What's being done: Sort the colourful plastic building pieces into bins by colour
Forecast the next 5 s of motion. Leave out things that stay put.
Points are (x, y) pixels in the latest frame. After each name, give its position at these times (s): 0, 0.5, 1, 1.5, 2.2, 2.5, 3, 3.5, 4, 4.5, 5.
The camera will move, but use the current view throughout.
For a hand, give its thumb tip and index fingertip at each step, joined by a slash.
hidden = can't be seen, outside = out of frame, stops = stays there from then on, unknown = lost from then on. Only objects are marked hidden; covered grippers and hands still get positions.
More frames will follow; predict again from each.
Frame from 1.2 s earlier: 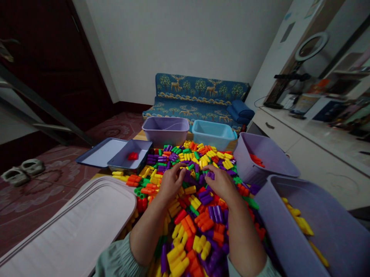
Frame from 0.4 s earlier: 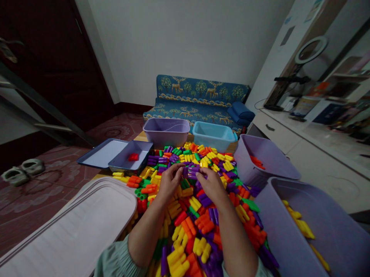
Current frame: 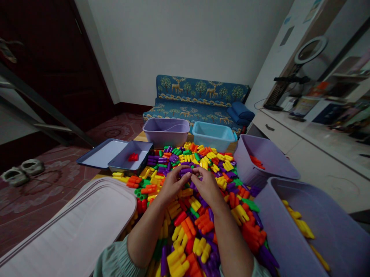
bunch of purple building pieces: (188, 172) (186, 172) (186, 171) (181, 169) (192, 168) (187, 163) (176, 131) hidden hidden hidden hidden
bunch of yellow building pieces: hidden hidden hidden hidden hidden hidden hidden hidden hidden (184, 191) (189, 175)
left hand: (191, 172)/(191, 168) (189, 173)/(190, 167) (188, 171)/(190, 168) (185, 168)/(186, 170) (192, 164)/(193, 165) (189, 155)/(190, 162) (173, 126)/(175, 126) (172, 127)/(173, 126) (181, 188)/(181, 175) (180, 194)/(183, 179) (188, 176)/(186, 166)
right hand: (190, 174)/(188, 172) (191, 175)/(188, 172) (190, 174)/(187, 172) (202, 170)/(203, 169) (187, 173)/(187, 164) (195, 166)/(196, 161) (180, 135)/(183, 126) (176, 134)/(179, 127) (193, 180)/(192, 173) (189, 193)/(185, 177) (186, 176)/(190, 165)

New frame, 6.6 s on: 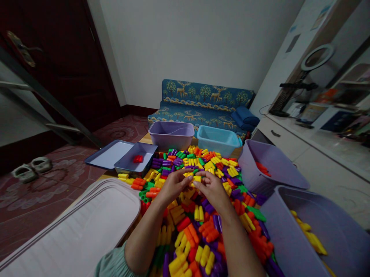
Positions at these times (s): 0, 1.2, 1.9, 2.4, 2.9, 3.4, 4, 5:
bunch of yellow building pieces: (193, 179) (194, 184) (192, 180) (194, 179) (193, 177) (192, 176) (190, 180) (235, 168)
left hand: (194, 176)/(194, 171) (195, 188)/(196, 178) (191, 178)/(188, 172) (195, 175)/(197, 174) (191, 171)/(191, 168) (192, 171)/(192, 169) (192, 171)/(194, 169) (198, 177)/(198, 169)
right hand: (194, 181)/(196, 176) (196, 190)/(194, 180) (201, 185)/(200, 180) (194, 185)/(193, 173) (190, 180)/(190, 173) (191, 178)/(194, 173) (190, 182)/(193, 180) (237, 167)/(237, 169)

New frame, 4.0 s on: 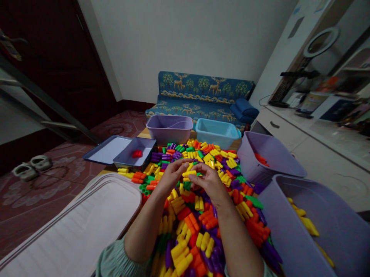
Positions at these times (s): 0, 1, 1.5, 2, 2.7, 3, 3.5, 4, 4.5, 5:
bunch of yellow building pieces: (190, 172) (233, 158) (314, 184) hidden hidden hidden hidden hidden hidden hidden
bunch of purple building pieces: hidden hidden hidden hidden hidden hidden hidden hidden (209, 190) (206, 178)
left hand: (191, 163)/(193, 162) (197, 169)/(197, 161) (194, 170)/(193, 166) (189, 181)/(190, 179) (187, 182)/(191, 176) (183, 175)/(187, 177) (186, 169)/(186, 174) (178, 160)/(186, 162) (181, 162)/(187, 161) (185, 162)/(188, 159)
right hand: (189, 174)/(192, 172) (235, 158)/(236, 160) (326, 193)/(321, 182) (238, 157)/(233, 156) (209, 181)/(208, 173) (210, 200)/(209, 190) (217, 181)/(211, 180) (210, 182)/(209, 174) (210, 198)/(207, 183) (203, 179)/(202, 175)

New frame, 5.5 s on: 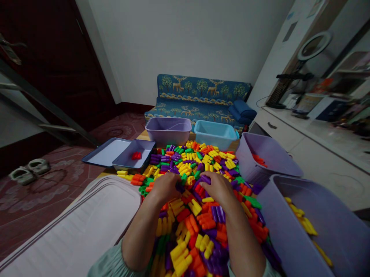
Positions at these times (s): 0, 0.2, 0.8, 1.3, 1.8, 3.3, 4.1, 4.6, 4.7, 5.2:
bunch of purple building pieces: (205, 179) (203, 181) (203, 175) (198, 171) (195, 167) (196, 168) (195, 166) (183, 129) (180, 124) hidden
left hand: (178, 195)/(180, 183) (180, 188)/(182, 184) (180, 194)/(182, 184) (187, 169)/(189, 168) (195, 171)/(194, 160) (196, 172)/(195, 161) (194, 163)/(194, 162) (180, 126)/(183, 125) (178, 121)/(180, 120) (177, 130)/(177, 130)
right hand: (202, 182)/(201, 175) (201, 183)/(200, 177) (197, 174)/(198, 175) (195, 171)/(197, 167) (193, 170)/(191, 169) (191, 171)/(194, 162) (192, 167)/(190, 168) unknown

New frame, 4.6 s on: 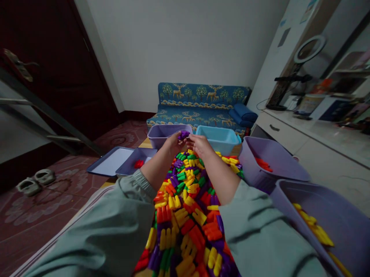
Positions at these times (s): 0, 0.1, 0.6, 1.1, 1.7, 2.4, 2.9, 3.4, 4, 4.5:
bunch of green building pieces: hidden hidden hidden hidden (192, 184) (192, 182) (199, 181) (204, 186) (196, 184) (204, 179)
left hand: (181, 133)/(184, 133) (179, 129)/(181, 127) (179, 138)/(179, 137) (181, 187)/(178, 172) (185, 190)/(192, 173) (192, 188)/(195, 175) (190, 184)/(193, 173) (183, 180)/(183, 183) (192, 190)/(191, 187) (195, 189)/(200, 183)

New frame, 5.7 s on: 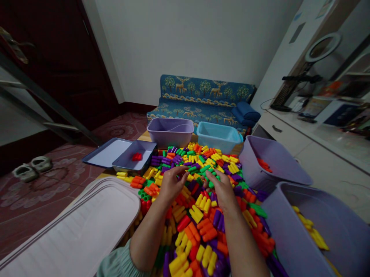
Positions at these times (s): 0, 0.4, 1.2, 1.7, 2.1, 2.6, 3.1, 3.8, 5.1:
bunch of green building pieces: (210, 175) (204, 179) (186, 170) (186, 169) (189, 173) hidden hidden hidden hidden
bunch of yellow building pieces: hidden hidden hidden hidden (202, 176) (199, 177) (197, 178) (194, 180) (303, 184)
left hand: (187, 173)/(190, 170) (199, 183)/(199, 167) (187, 173)/(185, 166) (187, 173)/(184, 164) (192, 177)/(190, 162) (200, 197)/(198, 173) (192, 184)/(193, 181) (194, 173)/(196, 174) (184, 179)/(186, 169)
right hand: (207, 170)/(206, 174) (201, 172)/(199, 174) (206, 168)/(207, 163) (203, 165)/(207, 155) (199, 181)/(200, 166) (205, 190)/(204, 174) (199, 183)/(202, 184) (192, 186)/(192, 174) (308, 186)/(303, 179)

